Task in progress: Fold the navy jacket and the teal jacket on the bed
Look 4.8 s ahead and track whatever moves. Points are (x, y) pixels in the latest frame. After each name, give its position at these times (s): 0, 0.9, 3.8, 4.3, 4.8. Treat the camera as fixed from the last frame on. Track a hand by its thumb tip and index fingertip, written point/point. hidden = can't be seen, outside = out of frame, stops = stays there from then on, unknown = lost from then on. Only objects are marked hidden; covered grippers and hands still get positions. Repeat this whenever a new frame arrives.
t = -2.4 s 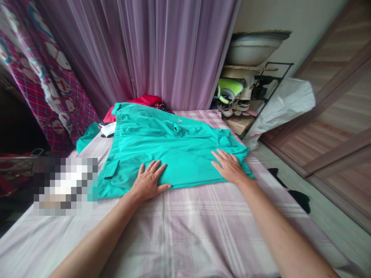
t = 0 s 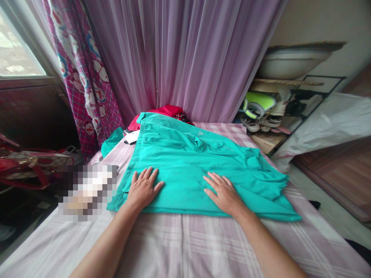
teal jacket: (194, 168) (194, 168) (189, 185) (189, 186) (187, 177)
left hand: (163, 182)/(158, 170) (162, 185)/(158, 172) (143, 153)/(144, 149) (142, 155)/(143, 151) (144, 137)/(141, 137)
right hand: (205, 190)/(203, 178) (206, 135)/(203, 131) (232, 150)/(233, 144) (233, 157)/(233, 153) (238, 142)/(237, 144)

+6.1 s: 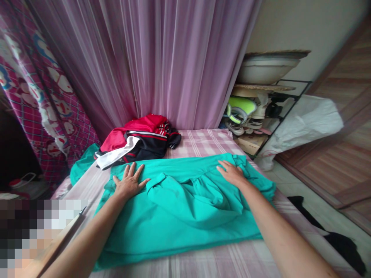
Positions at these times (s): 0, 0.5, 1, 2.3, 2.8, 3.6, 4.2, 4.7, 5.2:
teal jacket: (183, 206) (188, 206) (186, 215) (181, 206) (189, 207) (184, 205) (182, 206) (186, 207) (186, 207)
left hand: (147, 178)/(143, 165) (158, 184)/(155, 180) (126, 200)/(133, 185) unknown
right hand: (217, 167)/(217, 162) (233, 205)/(224, 196) (239, 214)/(223, 197) (220, 162)/(221, 164) (175, 184)/(173, 174) (180, 169)/(179, 161) (210, 161)/(212, 157) (191, 188)/(189, 176) (195, 204)/(193, 191)

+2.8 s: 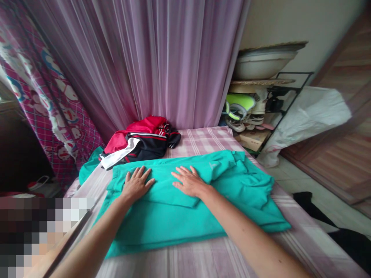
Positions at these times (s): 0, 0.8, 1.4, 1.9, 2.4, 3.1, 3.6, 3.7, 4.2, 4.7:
teal jacket: (187, 202) (182, 200) (180, 201) (183, 202) (183, 202) (181, 201) (183, 200) (178, 201) (165, 205) (167, 208)
right hand: (174, 181)/(172, 172) (178, 167)/(178, 160) (208, 158)/(212, 155) (190, 185)/(188, 174) (194, 200)/(191, 188) (248, 178)/(264, 174) (240, 170)/(241, 167) (236, 163)/(238, 160) (209, 148)/(212, 138) (192, 212)/(202, 192)

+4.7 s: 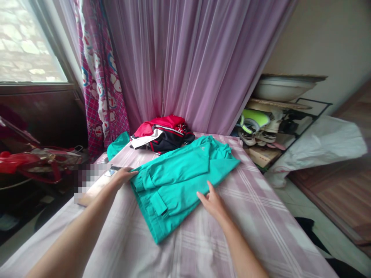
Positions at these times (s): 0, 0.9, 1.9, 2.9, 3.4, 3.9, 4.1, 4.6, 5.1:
teal jacket: (181, 181) (190, 207) (201, 230) (205, 177) (205, 180) (204, 179) (199, 187) (202, 190) (202, 186)
left hand: (142, 171)/(136, 173) (135, 212)/(145, 201) (134, 226)/(135, 215) (174, 169)/(170, 169) (178, 170)/(172, 167) (175, 177)/(169, 181) (171, 193)/(163, 199) (197, 193)/(195, 181) (195, 193)/(194, 179)
right hand: (197, 193)/(207, 182) (231, 237)/(211, 220) outside/(230, 264) (233, 181)/(237, 177) (233, 188)/(240, 183) (234, 217)/(222, 198) (241, 229)/(224, 207) (203, 192)/(200, 178) (217, 195)/(218, 185)

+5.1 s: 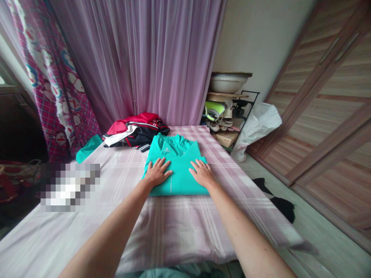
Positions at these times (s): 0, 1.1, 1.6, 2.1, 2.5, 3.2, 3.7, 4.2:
teal jacket: (178, 166) (176, 163) (178, 170) (173, 167) (174, 168) (173, 170) (173, 170) (171, 172)
left hand: (172, 172)/(171, 162) (143, 183)/(149, 176) (134, 160)/(134, 166) (153, 152)/(147, 151) (151, 154)/(146, 147) (167, 156)/(164, 151) (157, 157)/(155, 152) (152, 162)/(149, 155)
right hand: (190, 169)/(191, 162) (208, 181)/(204, 174) (218, 156)/(223, 147) (195, 154)/(199, 150) (201, 158)/(200, 152) (178, 154)/(180, 151) (192, 161)/(194, 157) (190, 160)/(189, 156)

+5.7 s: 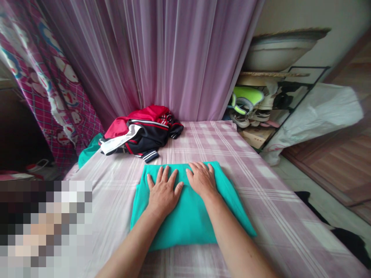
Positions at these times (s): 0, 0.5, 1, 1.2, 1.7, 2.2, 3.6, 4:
left hand: (181, 183)/(176, 170) (180, 183)/(176, 171) (180, 183)/(176, 171) (180, 183)/(176, 171) (180, 182)/(176, 171) (180, 183)/(176, 171) (172, 183)/(166, 170) (158, 201)/(156, 184)
right hand: (188, 169)/(188, 163) (187, 169)/(187, 164) (187, 169)/(187, 163) (187, 168)/(187, 164) (187, 168)/(187, 164) (188, 168)/(187, 164) (213, 185)/(211, 174) (218, 194)/(217, 181)

